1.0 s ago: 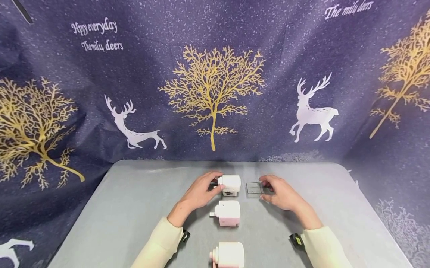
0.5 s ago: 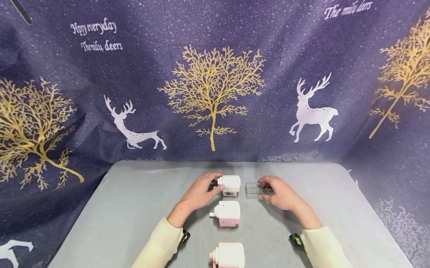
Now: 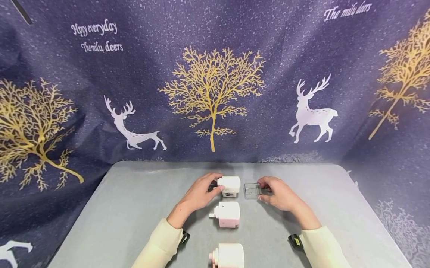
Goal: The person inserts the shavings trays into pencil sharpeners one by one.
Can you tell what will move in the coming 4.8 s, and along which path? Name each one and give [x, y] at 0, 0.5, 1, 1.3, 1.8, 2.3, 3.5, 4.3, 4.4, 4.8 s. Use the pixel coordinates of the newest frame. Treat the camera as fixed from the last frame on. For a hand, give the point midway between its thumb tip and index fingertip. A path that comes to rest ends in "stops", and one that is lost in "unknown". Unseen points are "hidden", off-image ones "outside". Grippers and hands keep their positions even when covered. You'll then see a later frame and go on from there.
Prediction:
clear plastic shavings tray: [252, 191] [250, 191] [247, 190] [246, 190] [245, 190] [245, 189] [242, 190] stops
right hand: [257, 192] [255, 192] [252, 193] [251, 193] [249, 192] [248, 191] [242, 191] [241, 192] stops

